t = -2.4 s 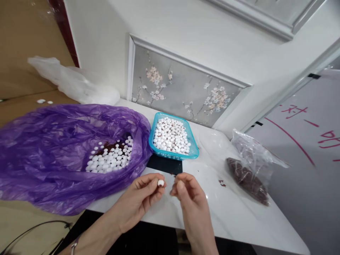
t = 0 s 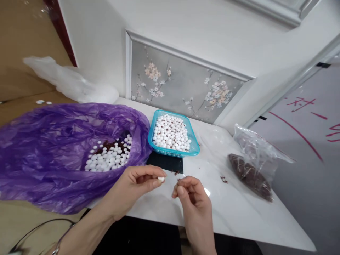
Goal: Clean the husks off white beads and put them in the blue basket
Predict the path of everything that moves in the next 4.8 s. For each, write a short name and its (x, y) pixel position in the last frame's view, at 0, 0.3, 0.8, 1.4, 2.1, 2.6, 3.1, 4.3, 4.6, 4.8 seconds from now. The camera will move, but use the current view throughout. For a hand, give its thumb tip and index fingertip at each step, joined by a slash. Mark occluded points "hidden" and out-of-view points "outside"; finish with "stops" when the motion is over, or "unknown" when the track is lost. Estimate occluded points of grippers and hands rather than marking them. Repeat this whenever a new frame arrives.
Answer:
white bead: (161, 178) (161, 182) (163, 186) (162, 188) (162, 185) (162, 186) (162, 184) (167, 144) (170, 132) (167, 137)
small thin metal pick: (177, 183) (172, 188) (168, 187) (169, 186) (168, 187) (167, 186) (169, 187) (185, 175) (177, 177) (175, 179)
left hand: (163, 181)/(164, 178) (164, 184)/(163, 180) (163, 187)/(165, 183) (163, 187)/(165, 185) (163, 185)/(165, 182) (163, 188)/(165, 184) (161, 181)/(164, 180) (166, 144)/(166, 142) (172, 131)/(172, 132) (173, 135)/(171, 131)
right hand: (180, 186)/(179, 188) (175, 189)/(175, 193) (171, 189)/(170, 193) (172, 186)/(172, 191) (171, 187)/(171, 192) (168, 188)/(168, 194) (172, 183)/(173, 180) (187, 176)/(185, 174) (180, 180)/(178, 180) (178, 181)/(176, 184)

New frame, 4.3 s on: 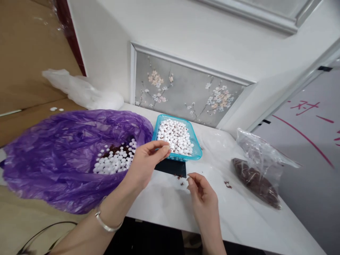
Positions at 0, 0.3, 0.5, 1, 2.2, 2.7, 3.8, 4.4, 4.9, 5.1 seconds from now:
white bead: (169, 148) (173, 136) (170, 141) hidden hidden hidden hidden hidden hidden hidden
white bead: hidden hidden hidden hidden (159, 181) (157, 183) (159, 186) (160, 184) (158, 186) (157, 189)
small thin metal pick: (188, 178) (179, 181) (178, 183) (185, 182) (170, 186) (162, 188) (163, 184) (167, 183) (175, 184) (175, 184)
left hand: (169, 148)/(169, 147) (174, 136)/(175, 137) (175, 139)/(174, 136) (112, 155)/(122, 155) (160, 178)/(162, 181) (157, 176)/(160, 184) (160, 183)/(161, 187) (160, 178)/(162, 181) (162, 193)/(162, 185) (161, 191)/(160, 187)
right hand: (190, 180)/(188, 178) (183, 183)/(181, 183) (181, 185)/(179, 187) (188, 183)/(186, 184) (172, 188)/(171, 187) (164, 188)/(162, 194) (165, 187)/(162, 193) (171, 183)/(171, 180) (177, 187)/(174, 189) (176, 186)/(174, 192)

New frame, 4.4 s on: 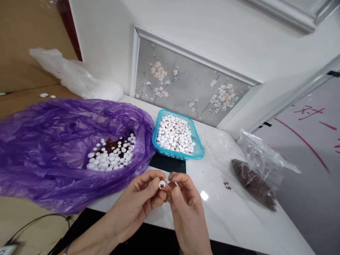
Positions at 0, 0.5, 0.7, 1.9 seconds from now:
small thin metal pick: (169, 184) (177, 184) (177, 185) (168, 193)
left hand: (162, 179)/(164, 182) (164, 195)/(165, 187) (163, 193)/(163, 189) (181, 142)/(186, 125)
right hand: (174, 184)/(174, 181) (179, 188)/(176, 189) (179, 187)/(175, 193) (170, 194)/(169, 197)

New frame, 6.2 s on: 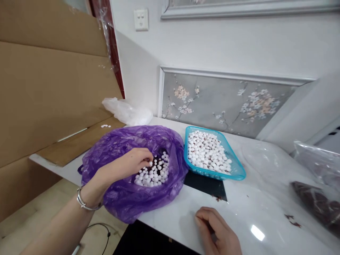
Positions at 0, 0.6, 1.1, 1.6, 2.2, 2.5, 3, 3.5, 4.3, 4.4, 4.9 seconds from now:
white bead: (150, 164) (203, 199) (200, 196) (201, 197) (197, 195) (197, 196) (200, 199) (200, 200) (202, 201) (200, 198) (200, 202)
small thin metal pick: hidden (232, 205) (223, 191) (217, 195) (216, 209) (205, 211) (204, 205) (203, 204) (207, 205) (209, 204) (207, 208)
left hand: (151, 163)/(154, 167) (207, 202)/(205, 197) (202, 197)/(200, 193) (203, 198)/(202, 194) (198, 192)/(199, 192) (196, 192)/(200, 194) (200, 195)/(202, 198) (201, 198)/(199, 198) (203, 200)/(202, 201) (200, 197)/(202, 198) (203, 205)/(206, 208)

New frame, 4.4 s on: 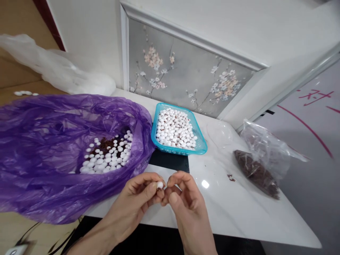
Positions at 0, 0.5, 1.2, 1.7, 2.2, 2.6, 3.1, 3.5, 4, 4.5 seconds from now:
white bead: (159, 185) (158, 190) (159, 191) (180, 138) hidden hidden hidden hidden hidden hidden
white bead: hidden hidden hidden hidden hidden hidden (148, 176) (154, 183) (156, 186) (157, 187)
small thin metal pick: (168, 189) (166, 192) (186, 180) (179, 177) (182, 179) (182, 178) (174, 182) (162, 193) (159, 192) (160, 191)
left hand: (160, 184)/(162, 184) (161, 193)/(165, 195) (162, 195)/(163, 186) (179, 147)/(187, 136) (94, 150)/(106, 149) (97, 161)/(107, 162) (149, 175)/(150, 170) (154, 174)/(159, 184) (157, 179)/(159, 187) (158, 184)/(159, 188)
right hand: (170, 192)/(172, 184) (169, 191)/(165, 196) (189, 183)/(186, 181) (183, 180)/(178, 181) (187, 182)/(184, 183) (187, 182)/(183, 181) (177, 186)/(176, 188) (164, 192)/(165, 193) (161, 194)/(161, 200) (161, 194)/(162, 199)

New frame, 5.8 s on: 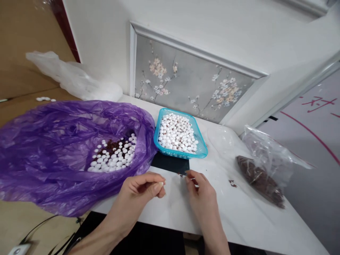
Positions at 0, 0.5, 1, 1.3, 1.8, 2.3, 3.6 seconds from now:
white bead: hidden hidden hidden (131, 147) (130, 149) (165, 187) (164, 190)
small thin metal pick: (184, 176) (184, 176) (182, 177) (181, 177) (181, 176) (174, 191) (167, 189)
left hand: (163, 183)/(165, 184) (175, 147)/(176, 128) (120, 148)/(132, 145) (131, 148)/(138, 147) (132, 151)/(133, 147) (165, 184)/(167, 186) (165, 188)/(164, 191)
right hand: (191, 178)/(187, 174) (187, 177)/(184, 178) (186, 178)/(183, 177) (184, 178)/(181, 179) (185, 179)/(181, 177) (177, 190)/(175, 194) (170, 191)/(169, 199)

